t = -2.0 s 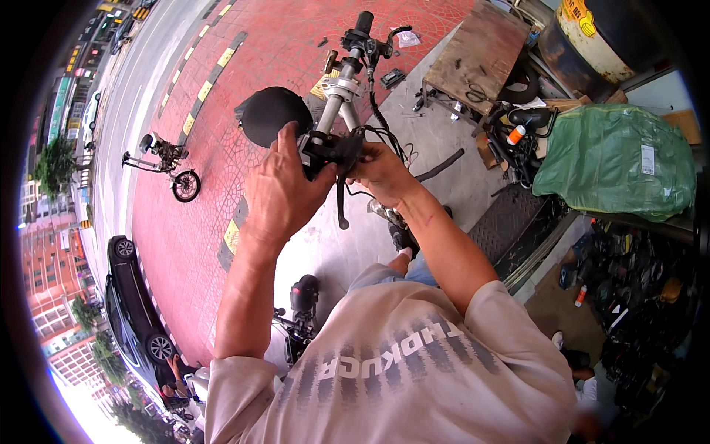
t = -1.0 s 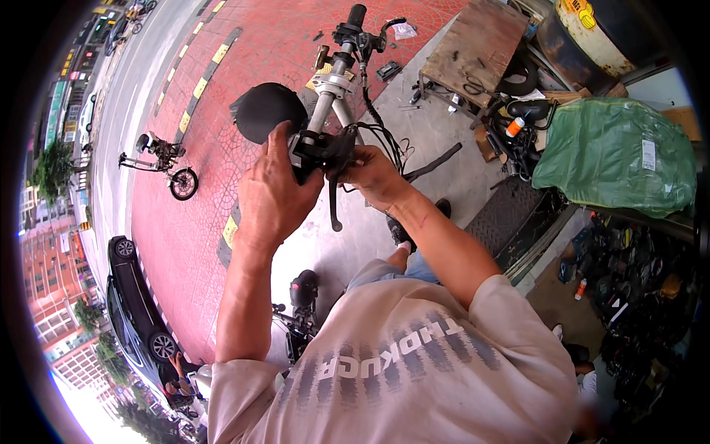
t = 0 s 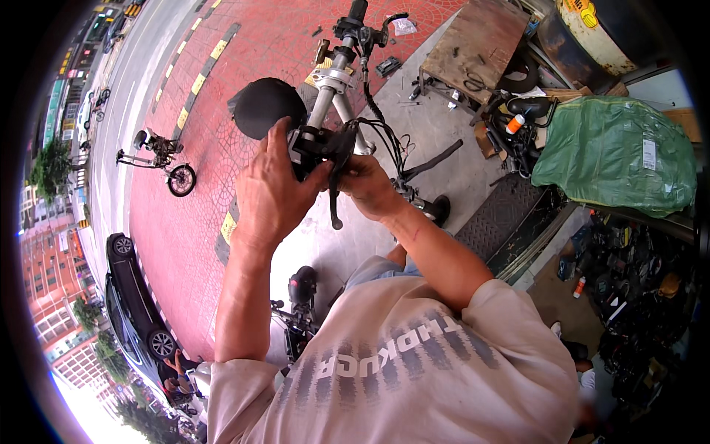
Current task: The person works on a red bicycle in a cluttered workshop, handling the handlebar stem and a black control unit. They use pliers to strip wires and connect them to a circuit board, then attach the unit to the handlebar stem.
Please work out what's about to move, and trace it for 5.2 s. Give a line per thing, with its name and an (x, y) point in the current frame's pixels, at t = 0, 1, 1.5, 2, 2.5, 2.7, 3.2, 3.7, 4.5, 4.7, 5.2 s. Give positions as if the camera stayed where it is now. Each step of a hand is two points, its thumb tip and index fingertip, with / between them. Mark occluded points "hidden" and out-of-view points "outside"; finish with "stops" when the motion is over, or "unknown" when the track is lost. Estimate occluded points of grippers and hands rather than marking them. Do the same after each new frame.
red folding bicycle: (339, 102) (340, 104) (340, 104) (338, 107) (327, 112) (316, 119) (256, 188) (263, 213) (261, 212) (258, 213) (270, 201)
small hex key: (352, 167) (351, 167) (351, 174) (352, 199) hidden hidden hidden hidden hidden hidden (471, 64)
left hand: (324, 163)/(288, 120) (325, 164)/(289, 121) (322, 164)/(290, 122) (320, 164)/(290, 127) (324, 166)/(291, 128) (322, 172)/(293, 129) (318, 197)/(285, 131) (296, 197)/(290, 168) (302, 196)/(301, 169) (297, 197)/(297, 167) (282, 207)/(279, 174)
right hand: (328, 178)/(323, 173) (331, 172)/(325, 154) (329, 176)/(324, 169) (333, 198)/(329, 188) (344, 210)/(326, 204) (354, 206)/(329, 202) (342, 179)/(346, 162) (326, 185)/(321, 179) (324, 185)/(322, 182) (321, 188)/(320, 185) (462, 70)/(465, 72)

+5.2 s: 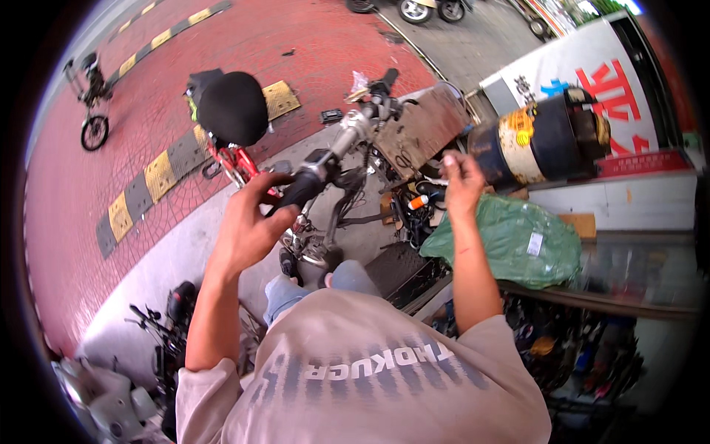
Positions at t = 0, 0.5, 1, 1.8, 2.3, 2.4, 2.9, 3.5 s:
red folding bicycle: (272, 200) (333, 180) (285, 193) (301, 186) (399, 224) (436, 251) hidden hidden
small hex key: (449, 160) (394, 226) (423, 148) hidden hidden hidden (490, 360) (508, 359)
left hand: (290, 211)/(286, 179) (234, 202)/(225, 201) (208, 225)/(179, 223) (236, 210)/(210, 198) (424, 155)/(412, 130) (483, 181)/(483, 164) (531, 357)/(537, 351) (578, 300)/(584, 293)
right hand: (442, 161)/(441, 163) (397, 221)/(396, 222) (425, 149)/(426, 153) (412, 198)/(411, 198) (451, 315)/(448, 314) (458, 330)/(457, 327) (489, 358)/(488, 356) (510, 360)/(508, 358)

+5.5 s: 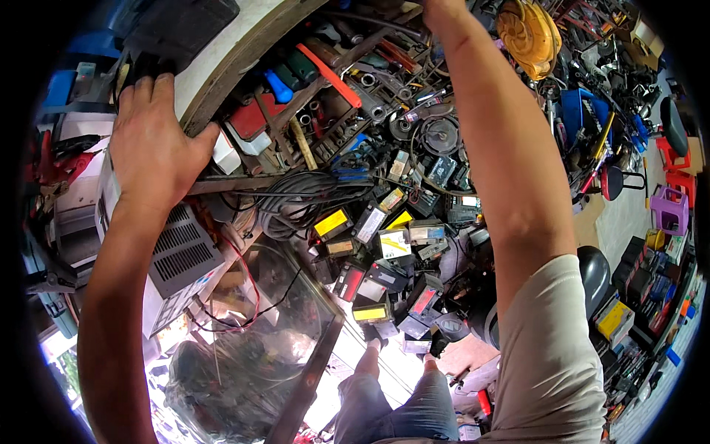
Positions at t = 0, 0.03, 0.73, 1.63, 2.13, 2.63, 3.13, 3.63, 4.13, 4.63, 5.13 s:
roll of black electrical tape: hidden hidden hidden hidden hidden (469, 137) outside outside outside outside (255, 393)
small blue lighter: hidden hidden hidden hidden hidden hidden (456, 428) outside outside outside (260, 413)
left hand: (198, 124)/(166, 73) (198, 123)/(166, 72) (210, 125)/(178, 77) (206, 121)/(174, 78) (209, 120)/(176, 72) (210, 103)/(179, 65) (449, 373)/(442, 362) outside outside outside outside
right hand: outside outside outside outside outside (448, 124)/(442, 106) (467, 431)/(463, 420) outside outside outside (257, 387)/(260, 380)

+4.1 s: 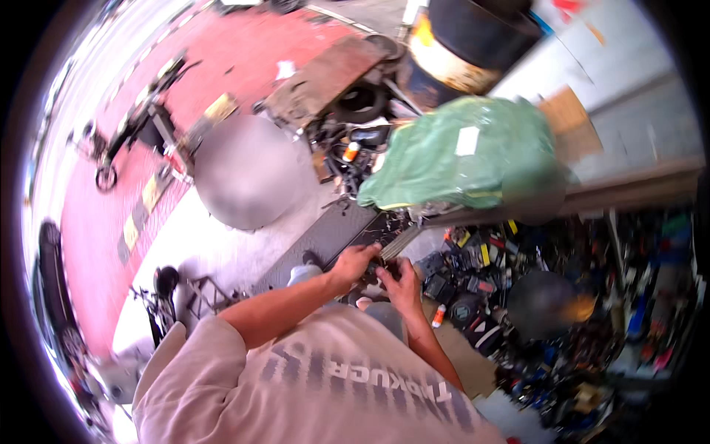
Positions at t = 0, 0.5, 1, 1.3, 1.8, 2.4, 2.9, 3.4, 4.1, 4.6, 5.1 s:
red folding bicycle: (164, 131) (164, 131) (197, 145) (201, 142) (201, 122) hidden hidden hidden hidden hidden hidden
black-handled scissors: hidden (299, 111) (299, 111) (299, 111) (295, 129) (414, 319) (399, 409) (474, 439) hidden hidden (568, 422)
roll of black electrical tape: (380, 266) (275, 173) (316, 116) (313, 100) (313, 100) (313, 100) hidden hidden hidden hidden hidden
small blue lighter: (394, 238) (285, 173) (308, 120) (315, 104) (315, 104) hidden hidden hidden hidden hidden hidden
left hand: (379, 246)/(380, 258) (241, 187)/(249, 198) (96, 170)/(92, 169) (110, 158)/(104, 165) (124, 134)/(119, 138) (277, 146)/(288, 146) (345, 222)/(341, 221) (484, 332)/(482, 321) (528, 328)/(524, 326) (540, 360)/(536, 357) (601, 354)/(601, 349)
right hand: (379, 269)/(386, 264) (289, 172)/(293, 176) (318, 120)/(327, 125) (317, 114)/(327, 114) (297, 145)/(301, 149) (424, 314)/(428, 303) (391, 393)/(384, 392) (463, 431)/(461, 425) outside outside (564, 417)/(559, 416)

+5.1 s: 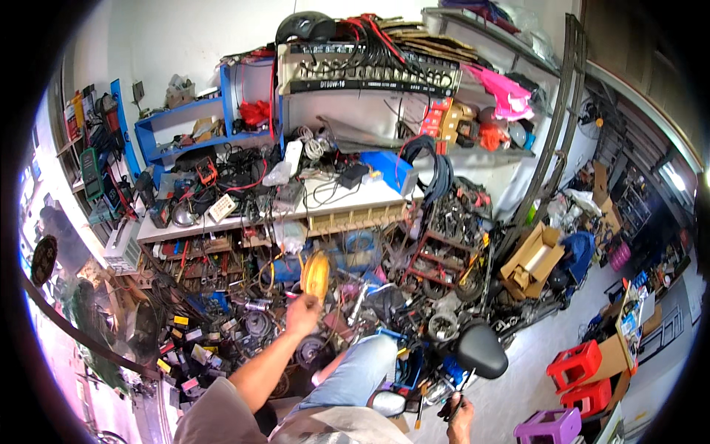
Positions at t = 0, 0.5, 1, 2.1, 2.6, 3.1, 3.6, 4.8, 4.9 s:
black-handled scissors: (455, 406) (450, 312) (428, 184) (368, 113) (365, 109) (362, 114) (364, 109) stops
thin black heat-shrink tube: hidden hidden (354, 102) (347, 98) (351, 91) (348, 92) (341, 90) (349, 86) (350, 87)
left hand: (321, 306)/(316, 302) (368, 93)/(359, 83) (337, 81)/(359, 82) (337, 75)/(363, 86) (336, 77)/(366, 83) (331, 82)/(359, 84) (327, 82)/(356, 81) (335, 81)/(355, 82) (336, 81)/(355, 82)
right hand: (456, 395)/(450, 400) (454, 338)/(450, 343) (420, 201)/(426, 201) (360, 119)/(376, 128) (360, 108)/(370, 128) (355, 114)/(366, 134) (358, 110)/(368, 129) (353, 105)/(362, 126) (353, 105)/(361, 127)

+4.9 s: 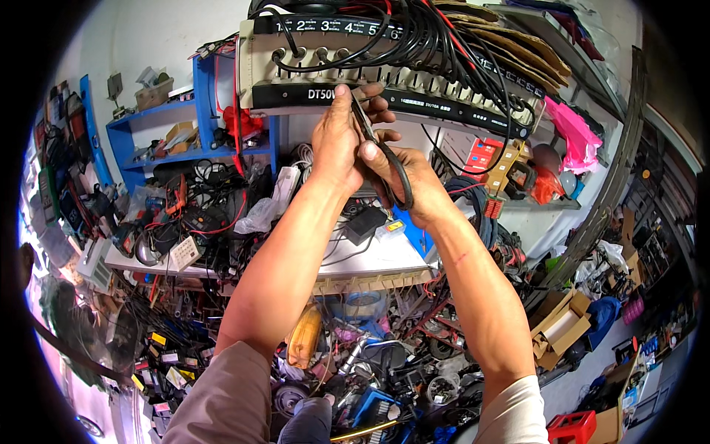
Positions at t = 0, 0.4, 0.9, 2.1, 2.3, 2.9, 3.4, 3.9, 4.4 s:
black-handled scissors: (378, 150) (390, 160) (393, 147) (389, 143) (390, 143) (475, 143) (437, 131) (421, 123) (420, 123)
thin black heat-shrink tube: (365, 99) (347, 96) (350, 98) hidden hidden hidden (375, 92) (365, 87) (364, 87)
left hand: (337, 85)/(377, 90) (325, 77)/(370, 79) (327, 78)/(371, 81) (341, 80)/(360, 101) (343, 79)/(361, 91) (375, 71)/(392, 86) (356, 81)/(371, 100) (350, 78)/(367, 95) (351, 79)/(365, 95)
right hand: (365, 142)/(377, 186) (373, 154)/(386, 188) (377, 147)/(396, 181) (367, 148)/(398, 172) (370, 151)/(397, 175) (463, 145)/(466, 173) (423, 141)/(446, 158) (407, 137)/(433, 150) (406, 135)/(431, 151)

